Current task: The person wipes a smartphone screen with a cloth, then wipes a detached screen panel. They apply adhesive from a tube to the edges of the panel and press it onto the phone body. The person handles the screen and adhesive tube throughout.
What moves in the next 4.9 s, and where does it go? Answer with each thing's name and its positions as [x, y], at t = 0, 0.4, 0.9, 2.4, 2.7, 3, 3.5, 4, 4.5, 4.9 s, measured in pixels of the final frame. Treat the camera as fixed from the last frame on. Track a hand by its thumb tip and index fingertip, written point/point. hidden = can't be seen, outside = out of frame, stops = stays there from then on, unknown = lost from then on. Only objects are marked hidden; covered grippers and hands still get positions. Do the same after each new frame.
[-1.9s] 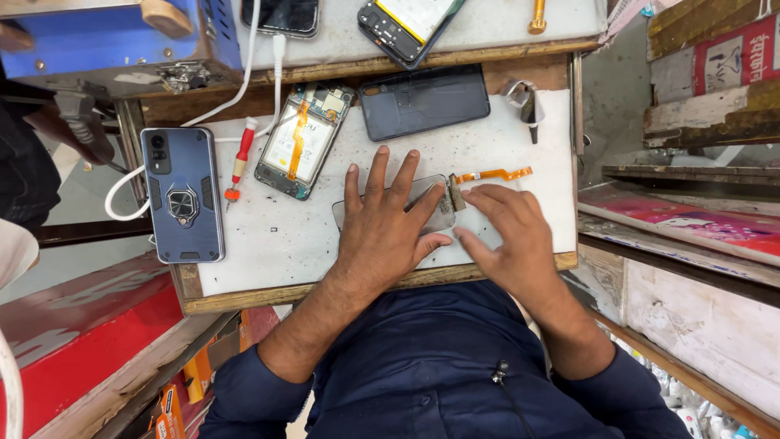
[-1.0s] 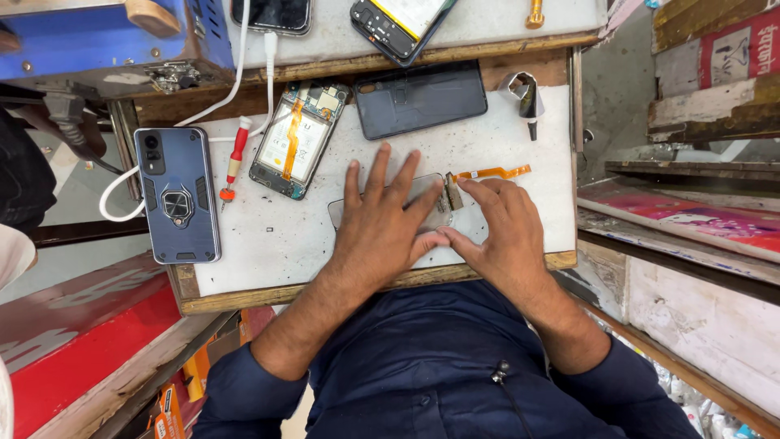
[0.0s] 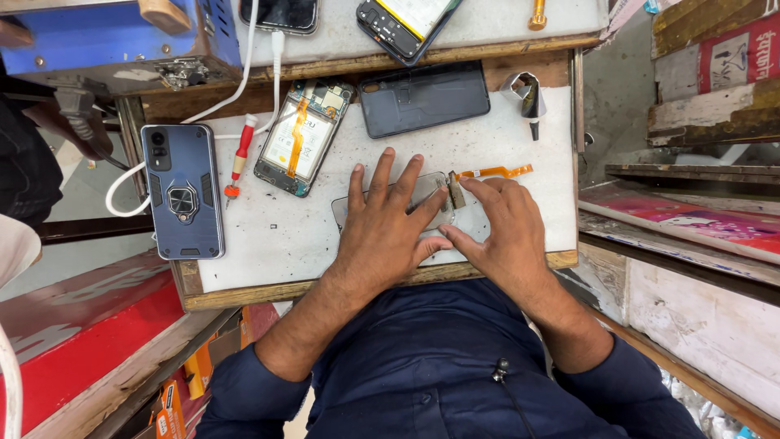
left hand: [451, 253]/[445, 198] [451, 262]/[446, 212] [442, 270]/[440, 222] [375, 251]/[352, 180] [354, 247]/[331, 202] [363, 252]/[348, 215] [378, 251]/[363, 206] [398, 236]/[404, 197] [415, 240]/[419, 187] [416, 241]/[419, 186]
right hand: [443, 232]/[467, 178] [448, 229]/[468, 177] [446, 230]/[466, 178] [417, 250]/[409, 228] [409, 255]/[401, 234] [409, 252]/[402, 233] [408, 254]/[402, 235] [418, 254]/[410, 237] [487, 217]/[474, 195] [475, 229]/[452, 203]

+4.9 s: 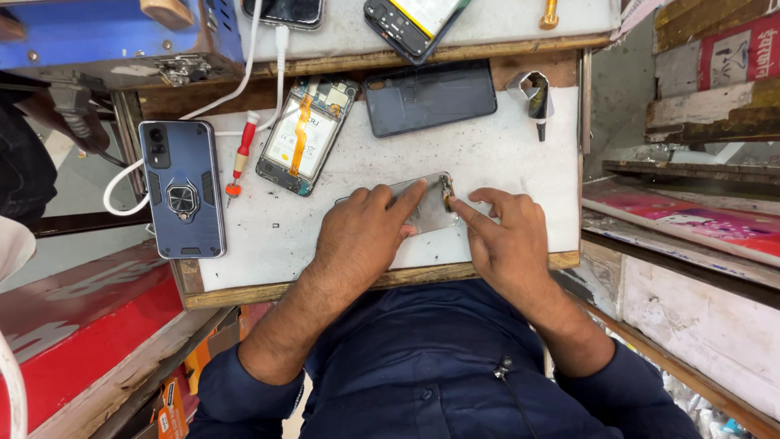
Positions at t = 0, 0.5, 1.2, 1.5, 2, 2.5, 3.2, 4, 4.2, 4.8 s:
left hand: [417, 238]/[421, 183] [413, 238]/[419, 183] [413, 240]/[416, 182] [414, 242]/[413, 179] [418, 242]/[413, 178] [418, 239]/[414, 177] [418, 236]/[413, 174] [418, 234]/[414, 173] [420, 233]/[415, 172] [399, 204]/[400, 186]
right hand: [476, 227]/[454, 201] [459, 224]/[450, 204] [441, 208]/[441, 179] [446, 206]/[443, 179] [452, 210]/[447, 191] [448, 210]/[442, 183] outside [450, 234]/[427, 165] [445, 227]/[425, 157] [449, 208]/[436, 149]

